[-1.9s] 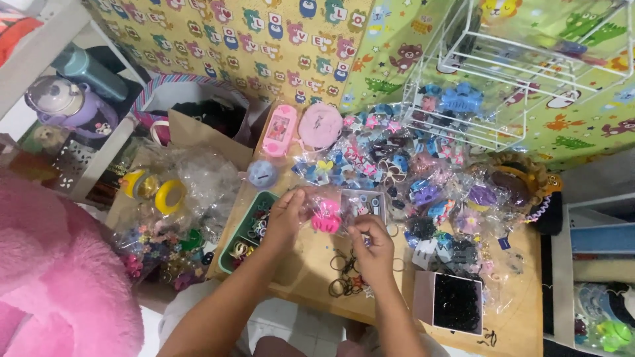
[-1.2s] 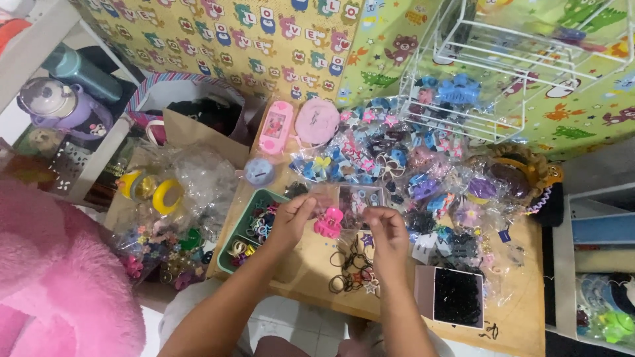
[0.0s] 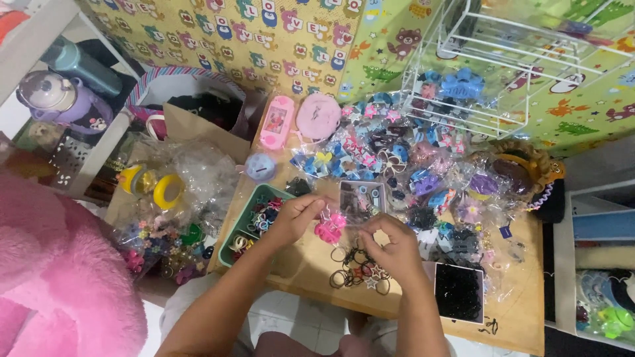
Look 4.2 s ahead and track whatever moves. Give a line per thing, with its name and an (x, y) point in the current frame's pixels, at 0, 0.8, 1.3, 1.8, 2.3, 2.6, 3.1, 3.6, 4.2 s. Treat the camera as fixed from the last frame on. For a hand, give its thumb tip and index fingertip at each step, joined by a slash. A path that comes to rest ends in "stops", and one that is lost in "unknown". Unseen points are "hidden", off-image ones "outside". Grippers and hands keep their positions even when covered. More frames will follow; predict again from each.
pink hair claw in clear plastic bag: (329, 227) (323, 212) (325, 213) (331, 222) (336, 225) (337, 228) (345, 229) (339, 223) (331, 211)
left hand: (324, 203)/(336, 204) (304, 183)/(317, 183) (311, 187)/(322, 184) (322, 198)/(334, 195) (319, 199)/(331, 198) (321, 201)/(331, 200) (346, 239)/(340, 206) (341, 235)/(334, 202) (331, 223)/(323, 193)
right hand: (357, 233)/(364, 236) (344, 223)/(347, 222) (352, 218)/(356, 214) (356, 213)/(359, 214) (373, 207)/(370, 213) (360, 210)/(360, 215) (372, 208)/(370, 214) (391, 204)/(390, 210) (358, 213)/(359, 210)

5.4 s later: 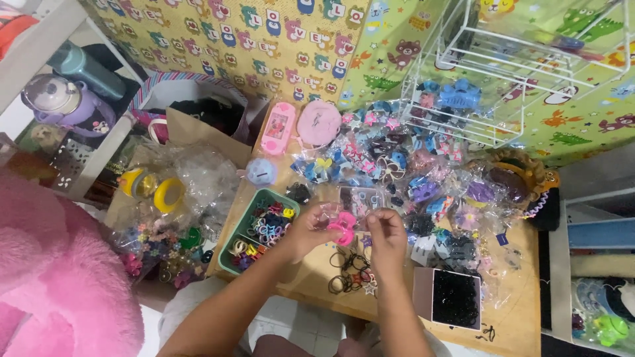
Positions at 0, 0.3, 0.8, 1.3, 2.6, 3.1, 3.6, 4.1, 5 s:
pink hair claw in clear plastic bag: (342, 227) (344, 233) (338, 227) (341, 221) (345, 231) (342, 232) (344, 226) (342, 224) (319, 236)
left hand: (343, 236)/(338, 205) (329, 216)/(337, 202) (323, 204)/(336, 204) (324, 207)/(330, 203) (320, 213)/(324, 209) (317, 212)/(320, 217) (326, 218)/(322, 212) (326, 216)/(326, 212) (322, 211)/(315, 210)
right hand: (370, 215)/(372, 218) (373, 215)/(374, 221) (372, 214)/(372, 217) (373, 216)/(376, 211) (380, 227)/(381, 226) (380, 229)/(373, 232) (373, 229)/(374, 225) (370, 228)/(369, 220) (333, 235)/(326, 222)

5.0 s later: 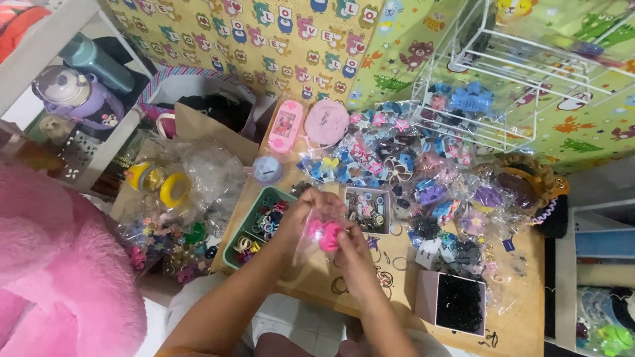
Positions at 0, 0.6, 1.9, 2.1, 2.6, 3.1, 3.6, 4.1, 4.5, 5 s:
pink hair claw in clear plastic bag: (325, 234) (348, 225) (384, 208) (389, 199) (398, 147) (387, 144) (334, 156) (335, 158) stops
left hand: (329, 209)/(322, 209) (334, 208)/(338, 203) (347, 225)/(353, 216) (349, 218)/(353, 207) (347, 213)/(351, 204) (345, 210)/(347, 205) (314, 183)/(312, 164) (315, 184)/(312, 167) (317, 186)/(315, 169) (335, 211)/(338, 194)
right hand: (340, 234)/(333, 221) (349, 224)/(358, 217) (383, 208)/(381, 207) (388, 203)/(400, 196) (393, 148)/(413, 142) (387, 147)/(397, 148) (326, 155)/(348, 154) (335, 156)/(349, 146) (343, 170)/(351, 152) (355, 230)/(358, 210)

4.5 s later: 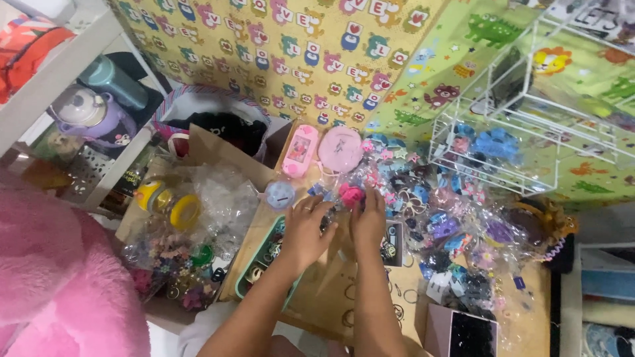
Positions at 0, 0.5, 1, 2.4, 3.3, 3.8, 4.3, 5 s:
left hand: (335, 222)/(333, 204) (351, 248)/(355, 231) (359, 278)/(364, 260) (310, 251)/(309, 228) (389, 335)/(394, 316) (413, 336)/(422, 315) (412, 333)/(420, 311) (406, 318)/(412, 298)
right hand: (357, 202)/(367, 184) (372, 269)/(374, 247) (376, 276)/(380, 254) (417, 266)/(427, 253) (471, 283)/(477, 275) (468, 282)/(463, 276) (449, 282)/(464, 263) (475, 271)/(476, 266)

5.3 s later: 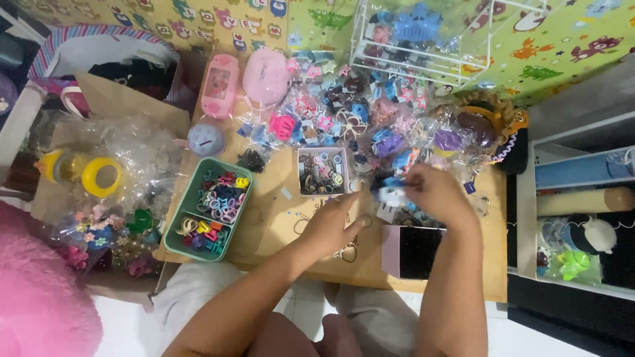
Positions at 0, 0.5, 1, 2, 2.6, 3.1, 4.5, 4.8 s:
blue and white display card: (392, 192) (349, 194) (324, 182) (281, 197) (269, 223) stops
blue and white display card: hidden hidden hidden (318, 206) (295, 186) (283, 172) (285, 169) (291, 171)
small white hair tie: hidden hidden hidden hidden hidden hidden (316, 172) (310, 186)
left hand: (362, 224)/(358, 193) (342, 201)/(351, 190) (314, 187)/(325, 174) (279, 215)/(282, 207) (291, 190)/(290, 170) (278, 181)/(286, 163) (282, 178)/(286, 162) (289, 178)/(293, 163)
right hand: (404, 195)/(405, 183) (415, 186)/(418, 181) (404, 195)/(405, 190) (331, 202)/(329, 196) (303, 189)/(303, 188) (315, 172)/(317, 170) (317, 179)/(318, 174) (312, 190)/(309, 184)

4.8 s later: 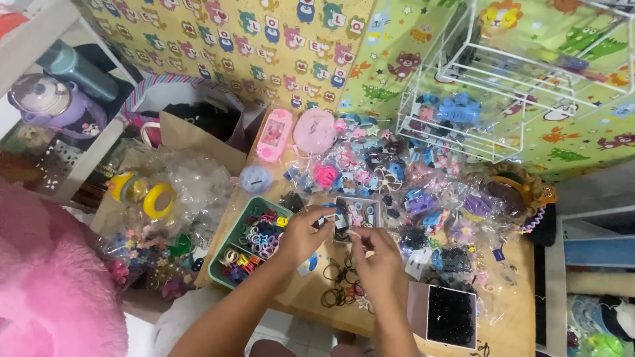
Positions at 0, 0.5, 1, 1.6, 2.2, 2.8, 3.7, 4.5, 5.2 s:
blue and white display card: (333, 217) (330, 219) (339, 221) (346, 228) (339, 238) (317, 211) (326, 215) (331, 220) (332, 223)
small white hair tie: (353, 234) (341, 233) (349, 228) (354, 230) (349, 232) (343, 221) (335, 206) (341, 213) hidden
small pale hair tie: hidden hidden hidden hidden hidden hidden hidden (373, 229) (343, 227)
left hand: (331, 223)/(335, 210) (335, 228)/(339, 215) (343, 233)/(346, 218) (343, 233)/(347, 227) (337, 233)/(347, 231) (316, 208)/(324, 199) (325, 215)/(332, 206) (330, 221)/(337, 211) (340, 223)/(341, 214)
right hand: (355, 238)/(353, 232) (343, 233)/(343, 228) (353, 231)/(353, 227) (360, 230)/(361, 227) (354, 229)/(356, 225) (357, 222)/(358, 220) (363, 215)/(365, 214) (375, 235)/(374, 229) (348, 229)/(344, 224)

